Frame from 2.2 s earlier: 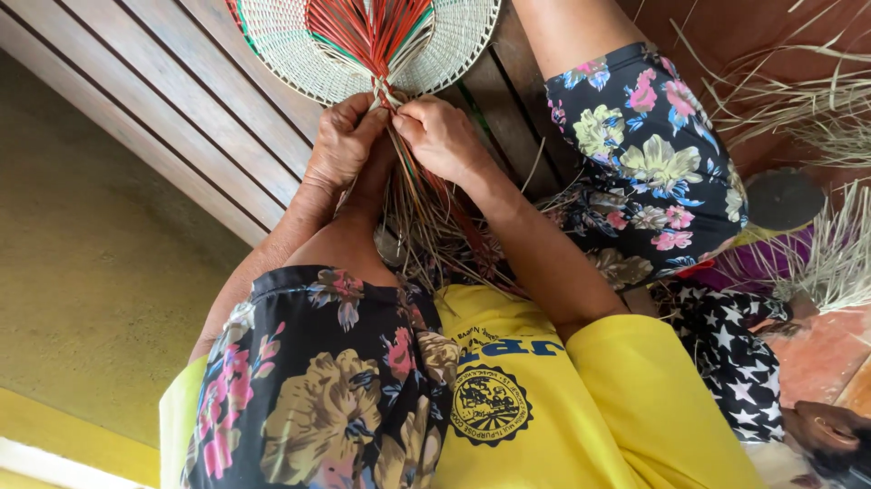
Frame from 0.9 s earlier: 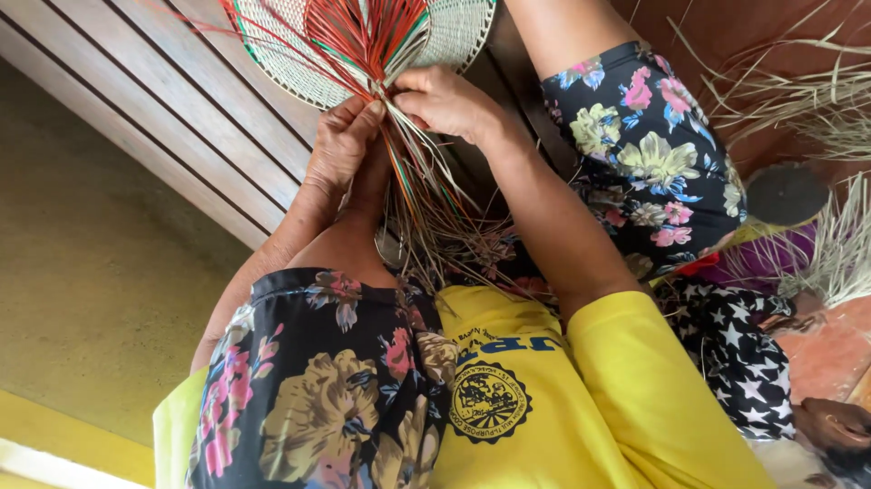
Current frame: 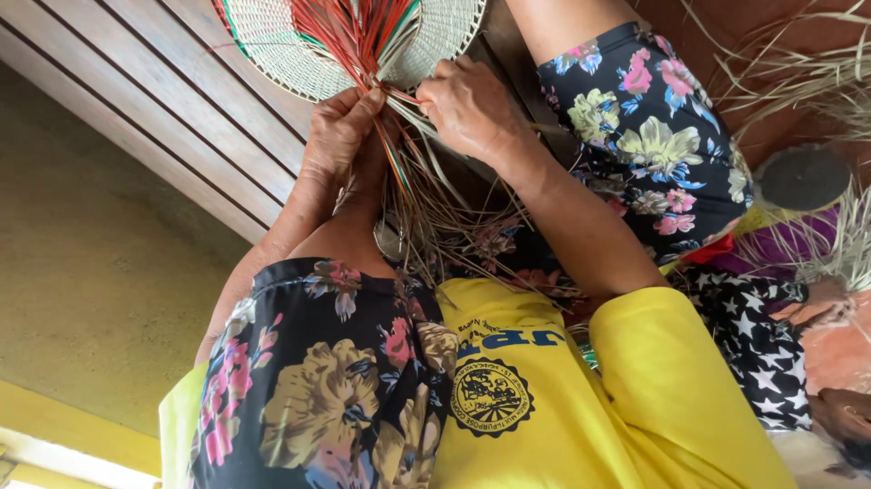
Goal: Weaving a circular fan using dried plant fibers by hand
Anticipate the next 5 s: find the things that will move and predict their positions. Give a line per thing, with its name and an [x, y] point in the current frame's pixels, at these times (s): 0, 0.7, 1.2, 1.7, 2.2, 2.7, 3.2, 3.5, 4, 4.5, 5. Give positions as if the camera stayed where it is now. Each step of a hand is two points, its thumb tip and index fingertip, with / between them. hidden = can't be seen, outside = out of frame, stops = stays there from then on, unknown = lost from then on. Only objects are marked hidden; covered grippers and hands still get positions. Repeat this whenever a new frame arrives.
left hand: [380, 93]/[375, 114] [381, 109]/[383, 114] [377, 110]/[385, 114] [383, 101]/[369, 129] [363, 93]/[374, 95] [377, 113]/[375, 126] [336, 168]/[333, 173] [316, 177]/[319, 173] [372, 106]/[364, 106] [370, 131]/[380, 126] [381, 149]/[386, 182]
right hand: [423, 108]/[429, 109] [364, 163]/[387, 175] [397, 133]/[406, 144] [409, 79]/[408, 81] [371, 121]/[373, 132] [375, 123]/[369, 117] [379, 122]/[389, 135] [372, 114]/[375, 123] [378, 125]/[365, 120] [384, 128]/[379, 131] [370, 128]/[360, 116]

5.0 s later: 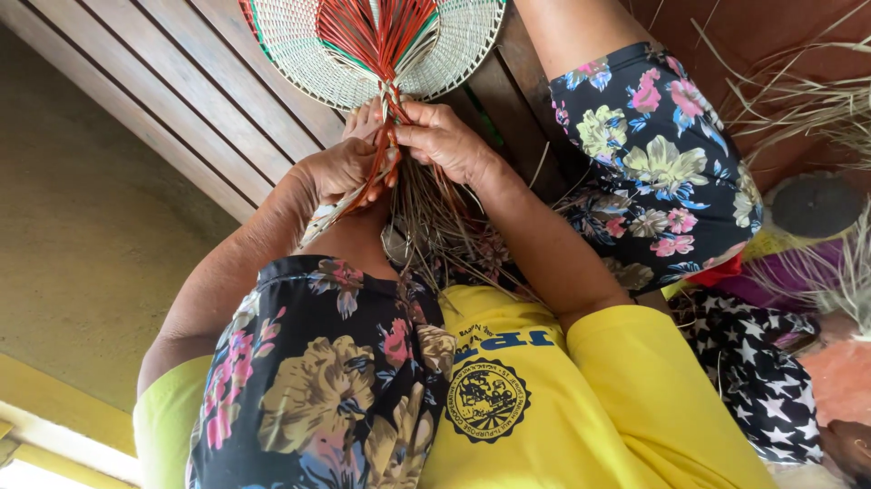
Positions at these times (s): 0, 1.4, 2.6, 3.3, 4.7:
left hand: [393, 152]/[396, 184] [393, 134]/[391, 128] [382, 107]/[387, 113] [396, 118]/[398, 118] [386, 123]/[397, 116]
right hand: [383, 131]/[374, 119] [406, 145]/[401, 150] [397, 137]/[394, 142] [409, 137]/[400, 125] [399, 137]/[412, 145]

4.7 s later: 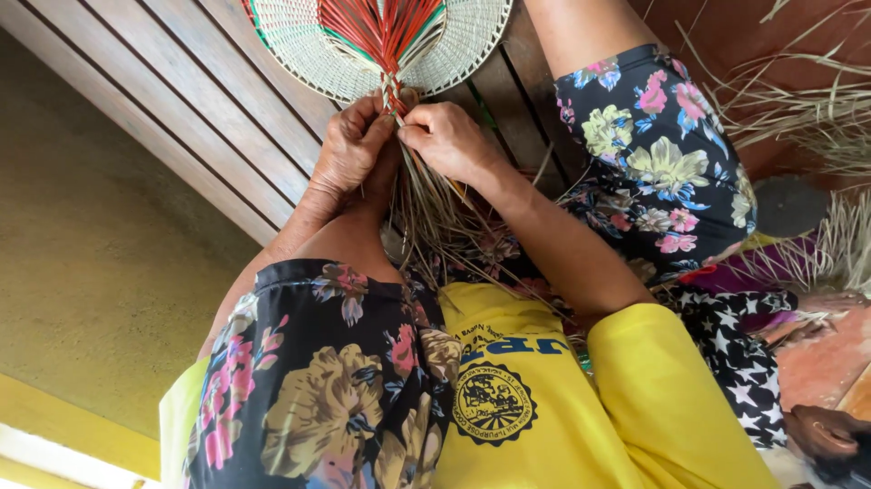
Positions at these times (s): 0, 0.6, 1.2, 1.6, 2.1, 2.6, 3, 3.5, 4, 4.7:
left hand: [390, 117]/[401, 109] [393, 110]/[388, 130] [389, 108]/[384, 118] [394, 104]/[391, 116] [408, 110]/[406, 132] [395, 114]/[390, 142] [394, 112]/[389, 140] [391, 109]/[387, 132] [394, 111]/[387, 136] [391, 103]/[389, 129]
right hand: [403, 131]/[416, 140] [388, 36]/[382, 66] [404, 111]/[410, 123] [427, 129]/[441, 132] [385, 184]/[386, 176] [413, 100]/[391, 65] [413, 103]/[400, 75] [395, 94]/[413, 105] [393, 99]/[408, 105] [388, 172]/[414, 188]

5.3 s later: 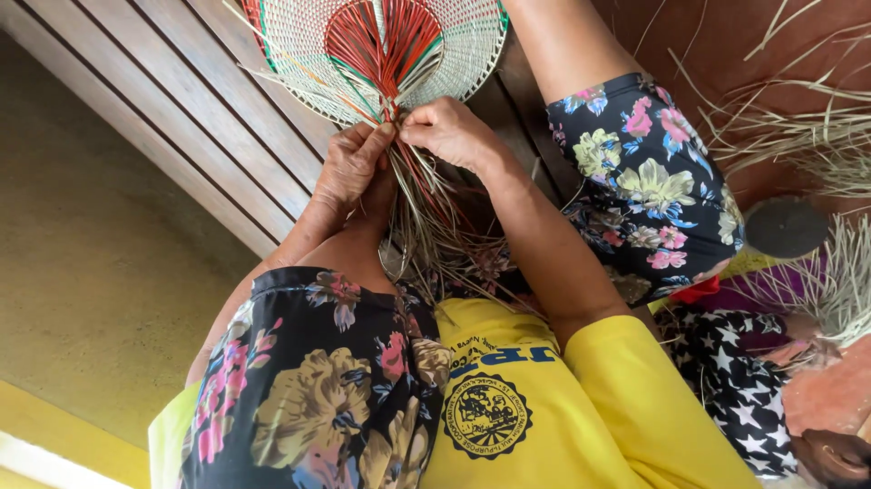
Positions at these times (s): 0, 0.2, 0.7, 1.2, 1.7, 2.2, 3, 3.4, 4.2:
left hand: [391, 127]/[389, 149] [392, 131]/[389, 151] [394, 130]/[391, 151] [395, 130]/[390, 149] [397, 132]/[394, 146] [402, 135]/[403, 152] [402, 133]/[403, 148] [400, 125]/[407, 140] [400, 146]/[405, 162]
right hand: [397, 136]/[402, 137] [404, 133]/[408, 139] [411, 132]/[412, 141] [409, 126]/[408, 132] [426, 143]/[428, 153] [383, 205]/[384, 198] [425, 199]/[415, 195] [382, 164]/[396, 143] [400, 121]/[396, 152]

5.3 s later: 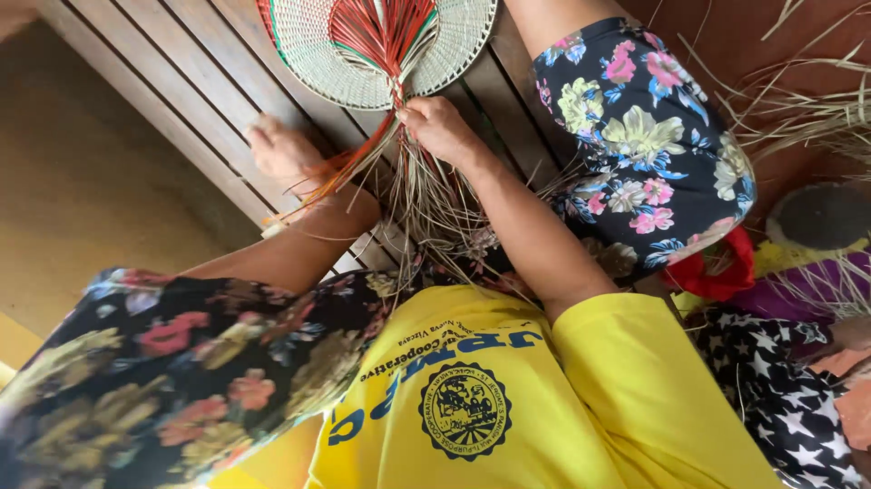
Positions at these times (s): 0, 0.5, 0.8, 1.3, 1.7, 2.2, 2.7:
round woven fan with loose fiber ends: [382, 43] [387, 60] [385, 57] [387, 65] [384, 65] [378, 59] [385, 63]
left hand: outside [395, 117]/[394, 123] [393, 128]/[394, 135] [402, 129]/[399, 137] [400, 130]/[388, 139] [411, 120]/[393, 131] [411, 123]/[400, 135]
right hand: [400, 119]/[407, 135] [407, 126]/[409, 137] [404, 125]/[411, 134] [418, 127]/[433, 142] [414, 130]/[430, 150] [415, 113]/[427, 128] [398, 102]/[401, 107]

